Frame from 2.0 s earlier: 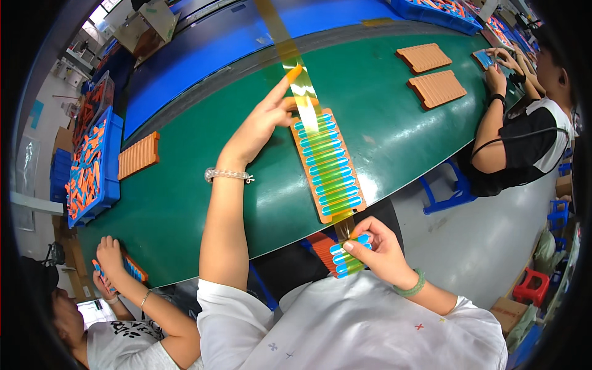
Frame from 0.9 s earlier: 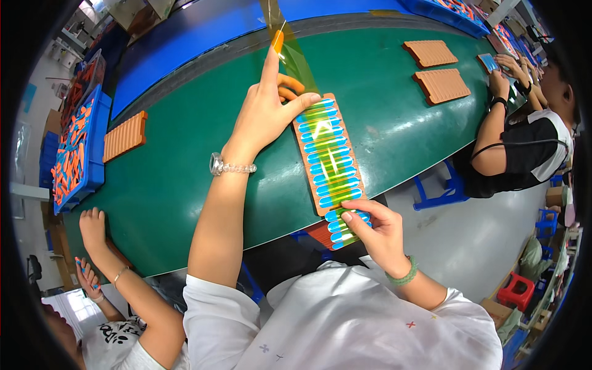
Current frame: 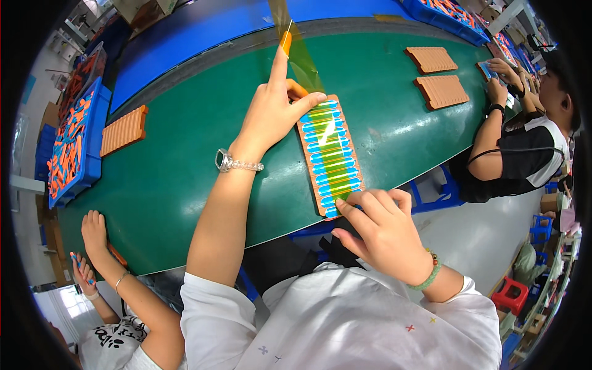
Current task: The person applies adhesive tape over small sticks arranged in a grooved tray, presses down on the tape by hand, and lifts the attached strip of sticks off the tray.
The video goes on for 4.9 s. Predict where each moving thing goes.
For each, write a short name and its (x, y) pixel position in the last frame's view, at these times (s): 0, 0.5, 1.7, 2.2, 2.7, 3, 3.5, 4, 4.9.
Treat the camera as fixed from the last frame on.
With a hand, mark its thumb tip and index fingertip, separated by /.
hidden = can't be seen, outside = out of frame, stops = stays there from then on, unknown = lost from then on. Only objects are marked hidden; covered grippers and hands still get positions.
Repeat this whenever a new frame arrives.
yellow tape strip with blue sticks: (331, 159) (327, 156) (335, 151) (318, 157) (307, 160) (325, 161) (325, 159) (323, 143) (329, 152)
orange grooved tray: (330, 156) (330, 156) (329, 156) (266, 145) (203, 126) (106, 246) stops
orange grooved tray: (487, 71) (487, 71) (487, 71) (487, 71) (487, 71) (487, 71) (443, 118) (379, 121) (286, 128)
left hand: (326, 98)/(280, 43) (325, 100)/(287, 44) (328, 95)/(289, 33) (317, 86)/(291, 18) (307, 92)/(279, 22) (329, 96)/(306, 32) (330, 98)/(304, 35) (320, 68)/(298, 17) (322, 60)/(308, 38)
right hand: (342, 230)/(345, 203) (345, 189)/(341, 184) (343, 101)/(342, 95) (309, 83)/(297, 73) (258, 95)/(251, 82) (360, 145)/(355, 133) (446, 123)/(437, 97) (344, 119)/(325, 82) (327, 80)/(315, 86)

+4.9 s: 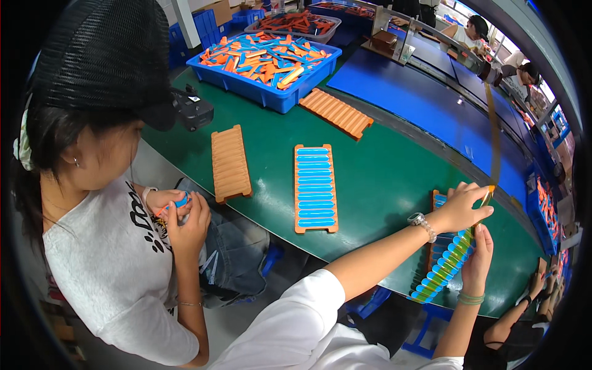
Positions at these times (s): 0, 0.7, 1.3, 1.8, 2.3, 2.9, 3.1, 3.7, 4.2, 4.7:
yellow tape strip with blue sticks: (448, 264) (454, 278) (440, 305) (434, 301) (439, 270) (439, 267) (438, 268) (446, 261) (439, 259) (438, 266)
orange grooved tray: (441, 231) (442, 239) (445, 252) (447, 258) stops
left hand: (488, 213)/(487, 192) (466, 198)/(459, 190) (463, 210)/(475, 199) (479, 228)/(484, 195) (461, 228)/(466, 181) (461, 227)/(463, 179) unknown
right hand: (481, 226)/(473, 223) (481, 242)/(476, 245) (443, 302)/(439, 305) (430, 304)/(426, 306) (425, 302)/(428, 292) (424, 300)/(427, 289) (427, 298)/(429, 289) (427, 296)/(435, 289) (445, 258)/(446, 256) (455, 220)/(455, 220)

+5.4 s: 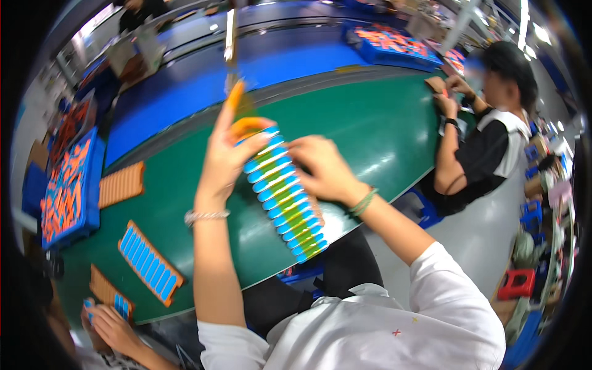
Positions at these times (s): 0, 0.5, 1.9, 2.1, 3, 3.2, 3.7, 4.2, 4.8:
yellow tape strip with blue sticks: (285, 194) (289, 196) (294, 199) (296, 200) (339, 213) (345, 251) (342, 254) (328, 256) (304, 216)
orange grooved tray: (306, 192) (358, 117) (386, 92) stops
orange grooved tray: (151, 263) (151, 263) (150, 264) (159, 262) (278, 205) (301, 205) stops
left hand: (269, 136)/(244, 86) (262, 122)/(255, 94) (181, 293)/(144, 289) (185, 293)/(152, 282) (282, 260)/(267, 228) (247, 237)/(252, 197) (240, 206)/(254, 171) (259, 197)/(257, 163) (300, 155)/(275, 112)
right hand: (291, 173)/(290, 157) (348, 128)/(344, 108) (281, 141)/(281, 152) (282, 144)/(280, 155) (338, 189)/(327, 190) (346, 247)/(337, 247) (341, 250)/(330, 253) (328, 251)/(320, 254) (320, 257)/(315, 244)

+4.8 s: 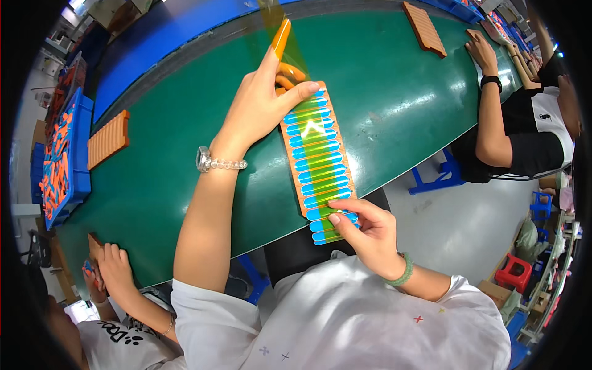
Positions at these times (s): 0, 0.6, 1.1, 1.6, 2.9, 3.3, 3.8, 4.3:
yellow tape strip with blue sticks: (319, 166) (319, 164) (319, 165) (323, 165) (316, 152) (315, 149) (319, 155) (321, 154)
right hand: (334, 220)/(330, 203) (339, 221)/(334, 200) (338, 220)/(345, 192) (339, 222)/(348, 195) (335, 219)/(328, 201) (330, 177)/(323, 170) (310, 109)/(306, 105) (334, 102)/(331, 97)

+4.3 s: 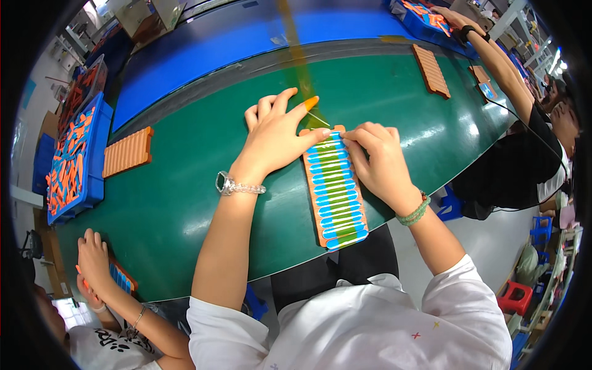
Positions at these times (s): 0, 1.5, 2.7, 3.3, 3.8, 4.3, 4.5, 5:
yellow tape strip with blue sticks: (336, 190) (307, 185) (296, 189) (290, 192) (296, 186) (299, 193) (300, 191) (299, 183)
left hand: (324, 135)/(311, 103) (300, 93)/(301, 68) (273, 129)/(272, 89) (263, 133)/(265, 104) (271, 126)/(274, 96) (276, 128)/(275, 102) (278, 126)/(276, 96) (289, 128)/(268, 65)
right hand: (350, 144)/(348, 139) (288, 145)/(277, 134) (289, 114)/(276, 120) (271, 125)/(270, 126) (281, 119)/(281, 126) (280, 122)/(280, 125) (282, 132)/(282, 125) (288, 130)/(288, 126)

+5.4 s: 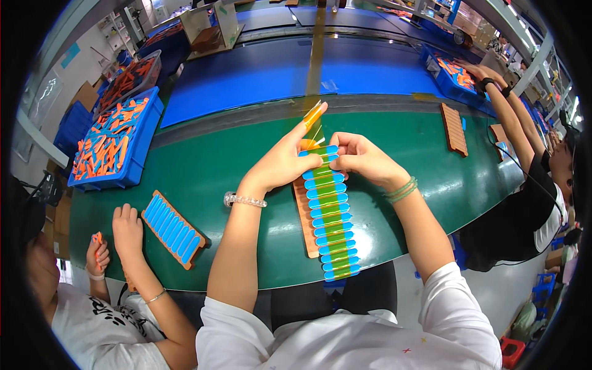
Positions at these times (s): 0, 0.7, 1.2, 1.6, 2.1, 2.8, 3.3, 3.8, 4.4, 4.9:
yellow tape strip with blue sticks: (330, 213) (354, 212) (350, 197) (317, 201) (353, 225) (362, 218) (357, 221) (371, 241) (369, 277) (367, 237)
orange grooved tray: (173, 229) (173, 229) (173, 229) (173, 229) (173, 229) (174, 227) (175, 227) (229, 235) (362, 218) (362, 218)
orange grooved tray: (313, 209) (328, 209) (249, 162) (196, 148) stops
left hand: (320, 163)/(322, 108) (351, 165)/(352, 103) (333, 143)/(327, 81) (304, 137)/(302, 90) (367, 142)/(360, 144) (205, 261)/(190, 249) (202, 261)/(162, 242) (237, 281)/(212, 256) (342, 263)/(337, 220) (365, 185)/(349, 123)
right hand: (332, 163)/(334, 157) (356, 180)/(343, 162) (261, 152)/(272, 123) (299, 123)/(279, 122) (358, 158)/(345, 159) (367, 166)/(364, 175) (363, 169)/(357, 176) (378, 207)/(379, 217) (375, 278)/(375, 284) (373, 274)/(378, 262)

